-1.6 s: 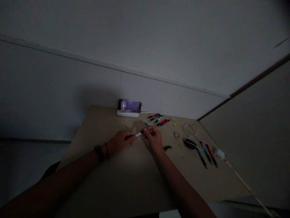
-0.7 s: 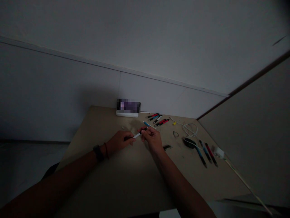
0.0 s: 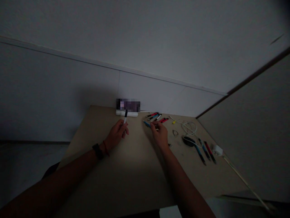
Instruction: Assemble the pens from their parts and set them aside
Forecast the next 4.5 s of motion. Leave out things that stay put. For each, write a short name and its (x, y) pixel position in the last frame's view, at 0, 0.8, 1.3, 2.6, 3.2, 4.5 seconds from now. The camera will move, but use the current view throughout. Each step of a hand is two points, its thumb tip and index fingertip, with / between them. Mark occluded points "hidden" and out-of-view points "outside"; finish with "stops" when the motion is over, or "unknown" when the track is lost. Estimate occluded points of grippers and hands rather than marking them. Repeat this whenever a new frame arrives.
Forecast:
white pen with black grip: (125, 120) (130, 126) (129, 128) (128, 130) (126, 129) (132, 130)
left hand: (127, 124)/(127, 127) (128, 131)/(129, 135) (127, 132)/(129, 135) (128, 133)/(130, 136) (128, 132)/(130, 134) (129, 134)/(132, 136)
right hand: (150, 124)/(149, 126) (145, 141)/(144, 142) (175, 149)/(170, 146) (175, 152)/(171, 151) (150, 124)/(147, 124) (143, 124)/(142, 124)

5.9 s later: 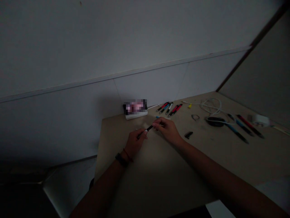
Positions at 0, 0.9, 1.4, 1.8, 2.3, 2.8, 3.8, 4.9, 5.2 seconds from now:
right hand: (152, 124)/(154, 127) (151, 126)/(150, 125) (152, 125)/(154, 129) (153, 124)/(158, 134) (152, 123)/(159, 135) (153, 123)/(157, 132) (153, 125)/(156, 132) (152, 124)/(158, 132) (152, 124)/(159, 133)

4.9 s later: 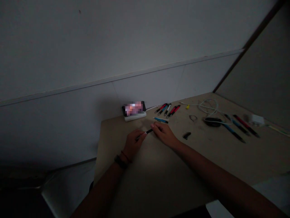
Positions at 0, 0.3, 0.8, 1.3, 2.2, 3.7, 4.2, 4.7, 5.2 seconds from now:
left hand: (146, 134)/(147, 137) (147, 134)/(147, 137) (146, 135)/(146, 133) (147, 135)/(146, 134) (145, 134)/(144, 129) (146, 136)/(140, 127) stops

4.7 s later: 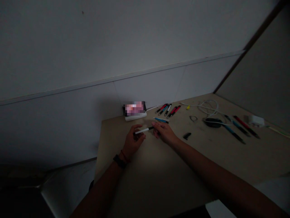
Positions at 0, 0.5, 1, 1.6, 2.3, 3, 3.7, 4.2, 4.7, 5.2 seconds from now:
white pen with black grip: (146, 130) (146, 130) (148, 130) (148, 131) (148, 131) (147, 132) (149, 127) (163, 111) (175, 110) (169, 111)
left hand: (146, 136)/(142, 127) (144, 133)/(141, 126) (146, 134)/(143, 130) (146, 135)/(146, 136) (144, 134)/(144, 134) (142, 134)/(143, 131) (141, 132)/(140, 126) (141, 134)/(143, 131) (143, 136)/(145, 134) (148, 141)/(150, 138)
right hand: (152, 123)/(156, 133) (151, 124)/(155, 133) (149, 126)/(154, 135) (148, 127)/(151, 134) (147, 128)/(148, 133) (147, 130)/(148, 135) (150, 128)/(146, 127) (156, 122)/(159, 112) (163, 119)/(171, 109) (164, 117)/(170, 111)

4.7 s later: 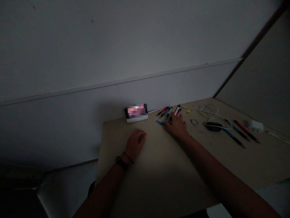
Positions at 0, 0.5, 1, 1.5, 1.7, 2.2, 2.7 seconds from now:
white pen with black grip: (175, 113) (170, 114) (170, 112) (163, 115) (162, 116) (155, 122) (157, 124)
blue pen barrel: (161, 122) (161, 122) (161, 123) (161, 127) (161, 131) (162, 140) (158, 151)
left hand: (144, 138)/(147, 136) (149, 143)/(151, 141) (148, 142)/(151, 140) (147, 141)/(149, 136) (148, 142)/(149, 136) (153, 149)/(153, 141) (165, 161)/(162, 148)
right hand: (164, 122)/(172, 112) (165, 120)/(171, 114) (163, 124)/(161, 121) (160, 126)/(159, 125) (159, 128)/(158, 127) (157, 133)/(157, 131) (154, 137)/(152, 135)

